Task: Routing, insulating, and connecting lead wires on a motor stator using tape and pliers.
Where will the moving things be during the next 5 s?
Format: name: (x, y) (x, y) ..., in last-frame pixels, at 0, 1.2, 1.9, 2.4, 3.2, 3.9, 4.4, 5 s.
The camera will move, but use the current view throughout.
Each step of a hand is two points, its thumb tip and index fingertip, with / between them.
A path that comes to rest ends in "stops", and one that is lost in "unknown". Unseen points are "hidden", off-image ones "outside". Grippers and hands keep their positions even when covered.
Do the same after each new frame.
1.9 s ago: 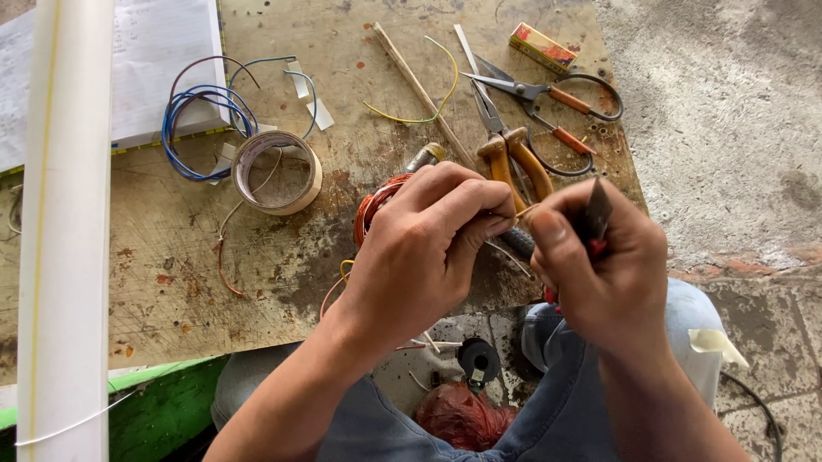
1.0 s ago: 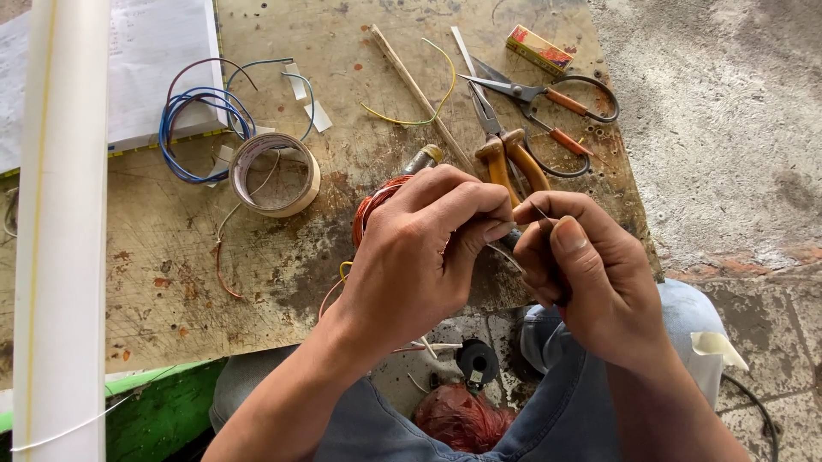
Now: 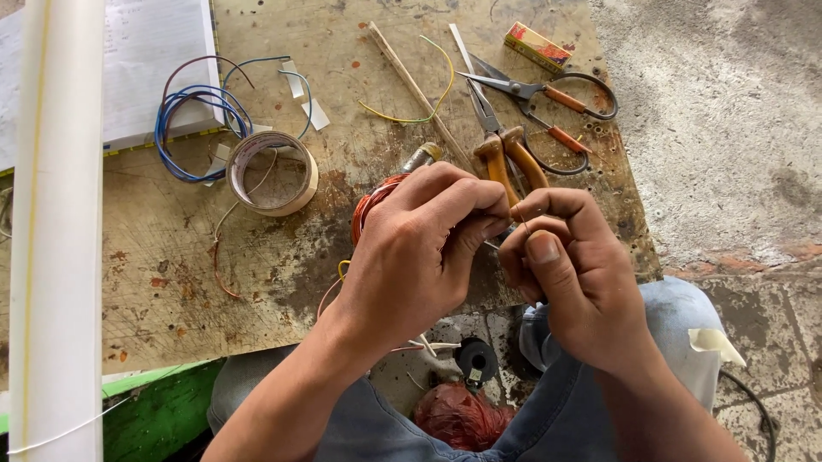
red utility knife: (529, 241) (591, 236) (556, 251) (566, 175) (562, 153) stops
yellow-green wire: (433, 113) (433, 113) (433, 113) (433, 113) (705, 26) (486, 334) (509, 323) (522, 343)
left hand: (498, 207)/(503, 207) (502, 214)/(508, 208) (498, 216)/(505, 215) (405, 167)/(404, 160) (336, 201)/(345, 158) (415, 315)/(443, 294) (399, 314)/(432, 298) (538, 413)/(535, 371)
right hand: (536, 238)/(519, 215) (530, 219)/(535, 232) (559, 231)/(534, 217) (514, 98)/(534, 72) (642, 46)/(680, 42) (550, 331)/(578, 312) (625, 336)/(653, 320) (582, 365)/(602, 349)

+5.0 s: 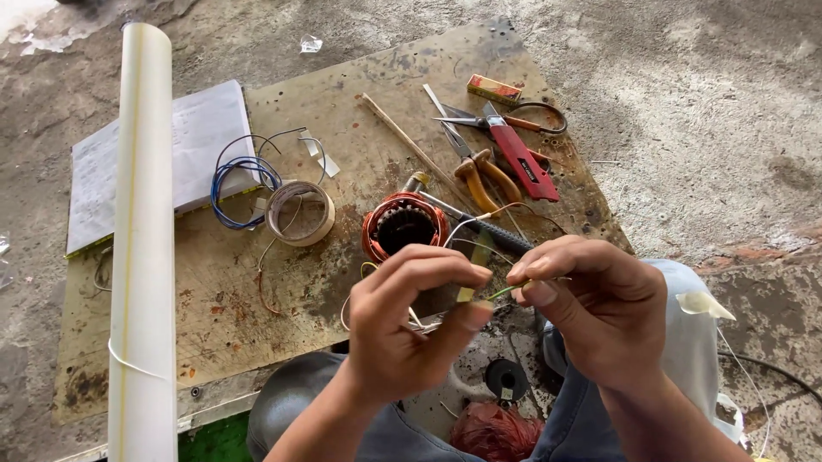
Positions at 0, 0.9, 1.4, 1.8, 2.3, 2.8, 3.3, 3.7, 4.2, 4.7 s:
yellow-handled needle-nose pliers: (475, 167) (475, 167) (467, 165) (579, 101) (547, 239) (547, 258) (555, 262) (558, 268) (551, 257) (551, 251)
yellow-green wire: (495, 294) (458, 358) (433, 332) (437, 368) (491, 329) (466, 377) (469, 343) (472, 317) (475, 286) (473, 282)
left hand: (482, 302)/(478, 278) (456, 281)/(460, 267) (426, 257)/(431, 246) (443, 262)/(448, 252) (489, 303)/(486, 281) (488, 304)/(492, 287) (493, 313)/(500, 300) (490, 316)/(502, 309) (480, 301)/(487, 287) (482, 292)/(483, 281)
right hand: (527, 288)/(538, 273) (529, 222)/(516, 215) (455, 182)/(485, 167) (539, 122)/(546, 67) (515, 237)/(498, 207) (502, 249)/(496, 225) (492, 263)/(521, 241) (490, 270)/(529, 241) (512, 254)/(507, 212) (508, 233)/(519, 211)

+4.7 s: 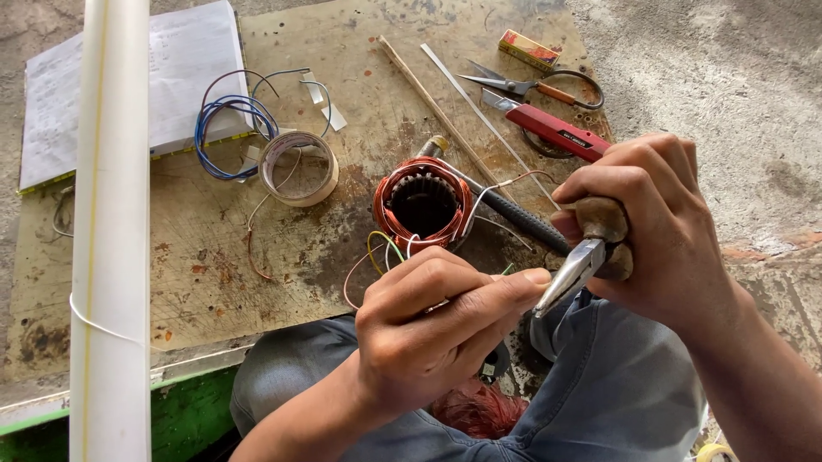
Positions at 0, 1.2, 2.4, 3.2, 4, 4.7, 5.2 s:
yellow-handled needle-nose pliers: (596, 244) (583, 233) (584, 234) (586, 252) (526, 106) (516, 116) (516, 116)
yellow-green wire: (506, 271) (522, 265) (517, 260) (520, 273) (468, 275) (529, 220) (575, 190)
brown stator lead wire with white sleeve: (505, 184) (505, 184) (505, 184) (505, 184) (505, 184) (517, 190) (526, 194)
left hand: (530, 289)/(538, 278) (532, 294)/(541, 278) (524, 292)/(539, 278) (528, 295)/(542, 286) (427, 235)/(433, 228) (500, 219)/(486, 211) (535, 194)/(526, 191)
right hand: (550, 219)/(568, 195) (540, 230)/(545, 190) (536, 231)/(545, 190) (526, 257)/(545, 226) (508, 131)/(530, 75) (536, 240)/(534, 205) (546, 198)/(546, 186)

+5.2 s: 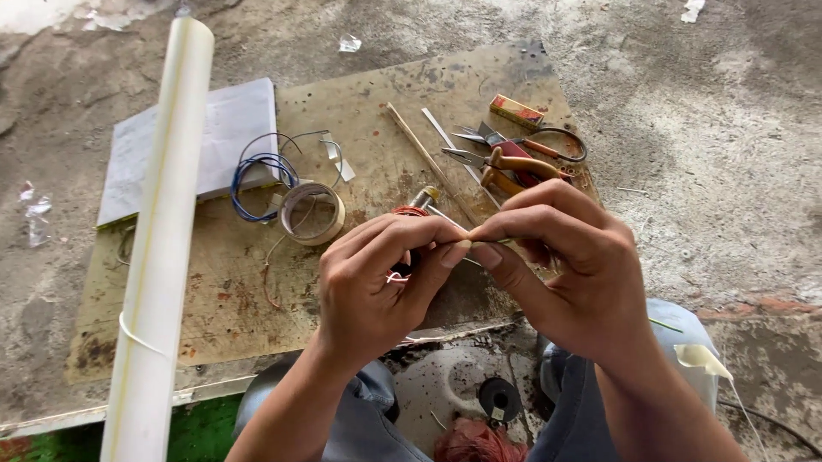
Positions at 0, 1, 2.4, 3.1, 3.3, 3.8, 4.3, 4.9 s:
yellow-green wire: (495, 241) (601, 275) (515, 213) (504, 217) (504, 220) (489, 221) (597, 250) (586, 275)
brown stator lead wire with white sleeve: (462, 243) (480, 229) (478, 227) (477, 228) (476, 228) (470, 228) (469, 233) (474, 234)
left hand: (460, 244)/(453, 241) (441, 216)/(445, 201) (460, 221)/(461, 212) (457, 217)/(455, 217) (452, 212)/(451, 216) (450, 212)/(448, 214) (452, 218)/(454, 219) (456, 219)/(457, 218)
right hand: (475, 246)/(475, 237) (483, 207)/(481, 193) (479, 213)/(485, 210) (476, 216)/(480, 212) (474, 220)/(483, 206) (467, 222)/(469, 212) (464, 229)/(476, 219) (476, 217)/(474, 224)

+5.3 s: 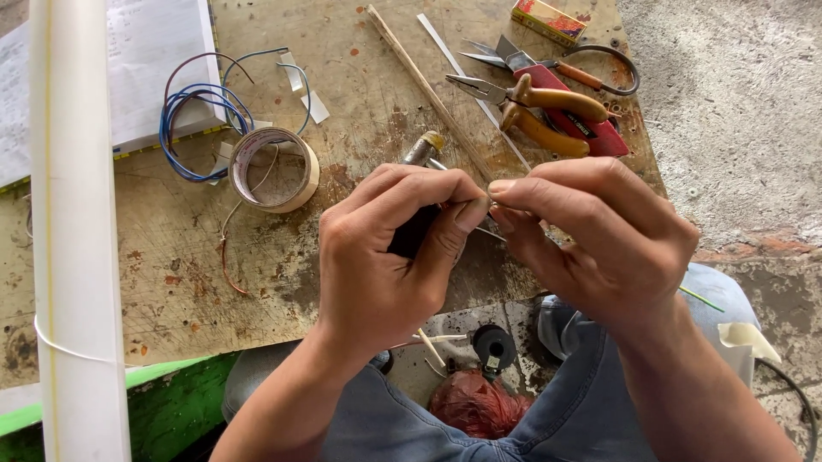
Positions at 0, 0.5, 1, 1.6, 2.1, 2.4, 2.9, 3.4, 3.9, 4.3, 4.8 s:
yellow-green wire: (691, 294) (512, 216) (717, 266) (670, 290) (548, 216) (700, 283) (695, 269) (703, 263) (705, 221) (583, 244) (562, 166)
left hand: (479, 202)/(479, 204) (480, 204)/(483, 210) (486, 214)/(482, 218) (480, 205)/(482, 200) (479, 204)/(480, 200) (478, 203)/(483, 198) (477, 204)/(486, 199) (468, 202)/(478, 193) (479, 215)/(462, 189) (480, 248)/(468, 239) (460, 256)/(447, 191)
right hand: (497, 204)/(506, 186) (505, 224)/(505, 209) (491, 219)/(502, 199) (502, 199)/(509, 206) (499, 222)/(528, 187) (502, 202)/(514, 189) (505, 197)/(523, 186) (513, 196)/(522, 191) (514, 174)/(523, 168) (537, 184)/(535, 158) (536, 184)/(535, 144)

